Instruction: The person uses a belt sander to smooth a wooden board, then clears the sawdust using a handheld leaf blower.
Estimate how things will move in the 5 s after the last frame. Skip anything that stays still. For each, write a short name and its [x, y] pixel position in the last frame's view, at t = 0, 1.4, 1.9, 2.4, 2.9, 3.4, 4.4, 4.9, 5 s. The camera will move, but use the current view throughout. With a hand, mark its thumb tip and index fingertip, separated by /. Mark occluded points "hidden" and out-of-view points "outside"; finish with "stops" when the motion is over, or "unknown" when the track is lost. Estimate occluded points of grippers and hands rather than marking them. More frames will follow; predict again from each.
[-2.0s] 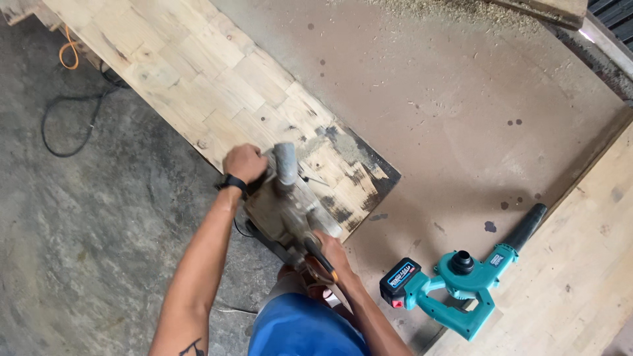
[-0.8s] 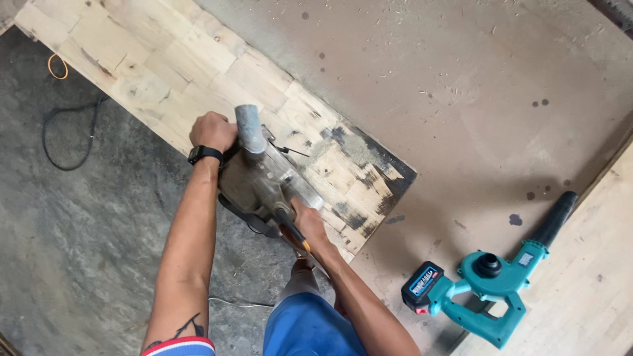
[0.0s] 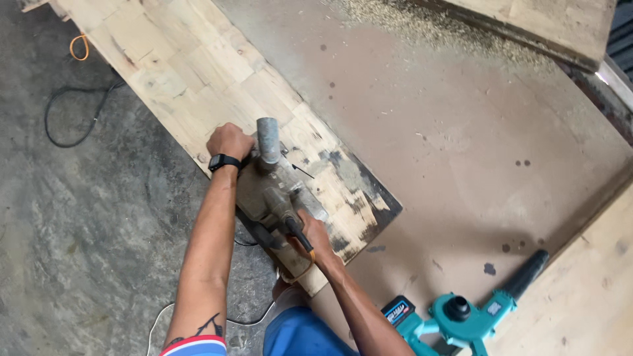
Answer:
gray metal belt sander: [274, 193] [345, 149] [317, 165] [278, 176] [243, 188] [242, 190] [321, 154] [352, 148] [352, 147]
left hand: [245, 137]/[244, 140] [332, 89]/[324, 93] [299, 105]/[290, 104] [257, 121]/[244, 122] [209, 136]/[207, 139] [210, 137]/[212, 139] [302, 97]/[292, 96] [332, 88]/[329, 94] [334, 87]/[330, 94]
right hand: [286, 239]/[296, 225] [351, 196]/[363, 190] [324, 211]/[331, 202] [290, 218]/[296, 211] [261, 231]/[269, 220] [266, 232]/[273, 220] [332, 202]/[336, 192] [361, 194]/[367, 186] [363, 193]/[368, 185]

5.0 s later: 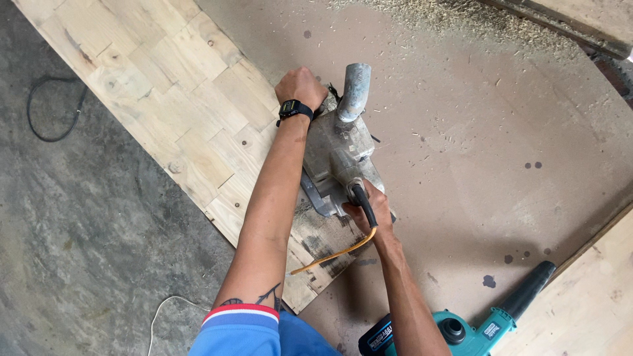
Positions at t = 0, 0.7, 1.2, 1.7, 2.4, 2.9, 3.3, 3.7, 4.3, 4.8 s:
gray metal belt sander: [336, 153] [309, 177] [263, 200] [234, 209] [185, 173] [206, 198] [237, 231] [260, 231] [312, 201] [354, 192]
left hand: [315, 84]/[311, 92] [284, 113]/[280, 113] [236, 142]/[228, 142] [197, 152]/[194, 157] [151, 116]/[139, 124] [166, 141]/[160, 146] [198, 177]/[195, 180] [221, 178]/[219, 177] [286, 143]/[279, 140] [332, 122]/[331, 132]
right hand: [347, 205]/[354, 197] [320, 228]/[328, 219] [278, 253]/[286, 240] [254, 257]/[263, 247] [205, 219]/[215, 206] [233, 244]/[242, 229] [265, 277]/[273, 262] [284, 277]/[292, 263] [328, 252]/[336, 240] [363, 242]/[372, 231]

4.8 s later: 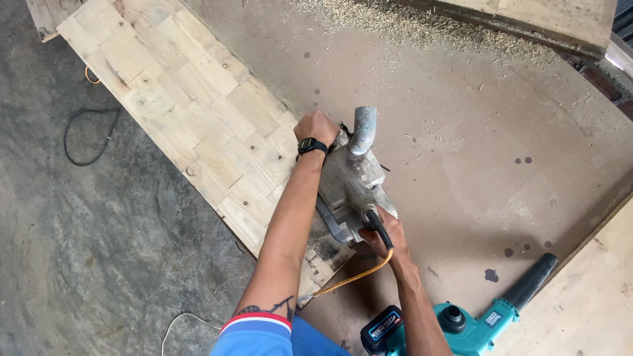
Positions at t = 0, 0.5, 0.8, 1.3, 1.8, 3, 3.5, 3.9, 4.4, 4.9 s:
gray metal belt sander: [350, 185] [349, 188] [329, 195] [271, 203] [197, 167] [221, 198] [242, 239] [181, 187] [131, 134] [163, 160]
left hand: [328, 123]/[327, 132] [326, 129]/[326, 136] [303, 138]/[300, 142] [246, 152]/[238, 153] [187, 154]/[169, 139] [216, 180]/[191, 163] [241, 224]/[217, 205] [177, 167]/[157, 153] [126, 113]/[108, 102] [154, 143]/[136, 128]
right hand: [360, 232]/[369, 222] [357, 237]/[367, 227] [337, 242]/[347, 234] [290, 253]/[296, 243] [216, 208]/[224, 198] [244, 239]/[249, 228] [265, 286]/[270, 273] [203, 222]/[211, 212] [156, 169]/[162, 159] [188, 202]/[197, 192]

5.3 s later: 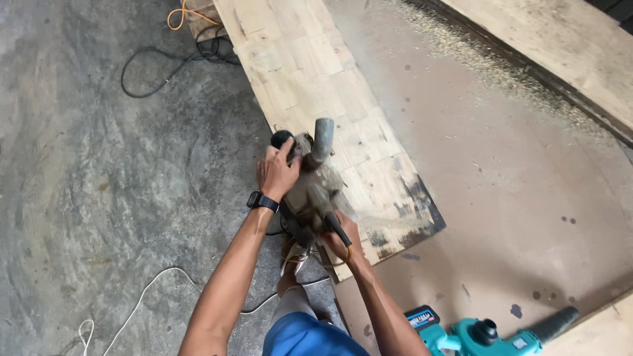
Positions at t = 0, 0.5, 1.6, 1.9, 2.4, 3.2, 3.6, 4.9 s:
gray metal belt sander: [312, 188] [328, 223] [387, 175] [410, 176] [412, 186] [347, 191] [316, 185] [395, 167]
left hand: [301, 157]/[291, 141] [325, 168]/[315, 175] [388, 121]/[379, 119] [410, 119]/[403, 123] [412, 130]/[407, 135] [346, 137]/[335, 132] [310, 131]/[302, 132] [399, 111]/[389, 111]
right hand: [321, 234]/[328, 226] [340, 271]/[349, 262] [384, 221]/[390, 215] [401, 223]/[410, 216] [403, 231]/[411, 224] [348, 234]/[355, 227] [317, 230]/[326, 221] [392, 212]/[397, 205]

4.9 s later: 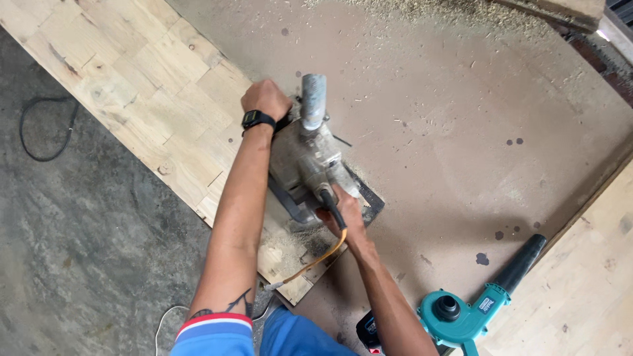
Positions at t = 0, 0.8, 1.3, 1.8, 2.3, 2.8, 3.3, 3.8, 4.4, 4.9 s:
gray metal belt sander: [305, 163] [294, 128] [254, 92] [299, 136] [359, 197] [286, 125] [252, 94] [310, 145] [348, 189] [301, 207]
left hand: [285, 97]/[277, 99] [261, 64]/[257, 71] [224, 38]/[214, 36] [268, 81]/[262, 81] [330, 139]/[320, 130] [249, 76]/[241, 71] [218, 47]/[208, 42] [274, 91]/[264, 90] [327, 131]/[319, 128] [274, 144]/[268, 142]
right hand: [319, 214]/[322, 204] [309, 177]/[314, 165] [280, 131]/[280, 122] [321, 181]/[324, 169] [378, 240]/[389, 231] [310, 169]/[308, 156] [280, 142]/[285, 130] [333, 191]/[339, 178] [363, 236]/[375, 228] [305, 257]/[315, 246]

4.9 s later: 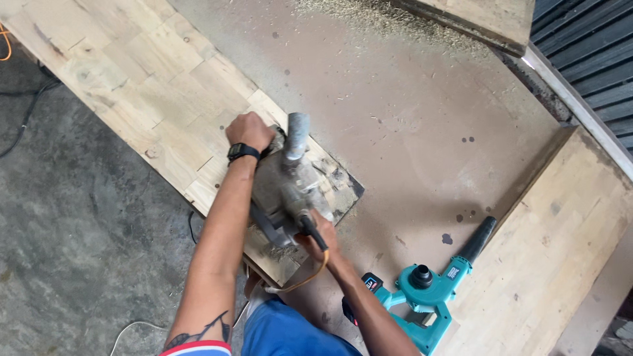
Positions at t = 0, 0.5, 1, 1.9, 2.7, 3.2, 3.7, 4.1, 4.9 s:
gray metal belt sander: [290, 190] [254, 188] [227, 202] [221, 187] [279, 146] [318, 151] [342, 177] [341, 192] [297, 192]
left hand: [267, 129]/[260, 130] [225, 132]/[219, 132] [191, 147]/[189, 149] [181, 132]/[184, 137] [260, 88]/[249, 88] [297, 87]/[294, 95] [329, 112]/[327, 119] [335, 126]/[331, 131] [303, 139]/[292, 125]
right hand: [294, 238]/[303, 228] [270, 235]/[278, 223] [247, 246]/[256, 232] [245, 230]/[252, 217] [294, 192]/[297, 182] [324, 195]/[332, 186] [340, 223]/[350, 212] [330, 236]/[342, 227] [291, 237]/[300, 224]

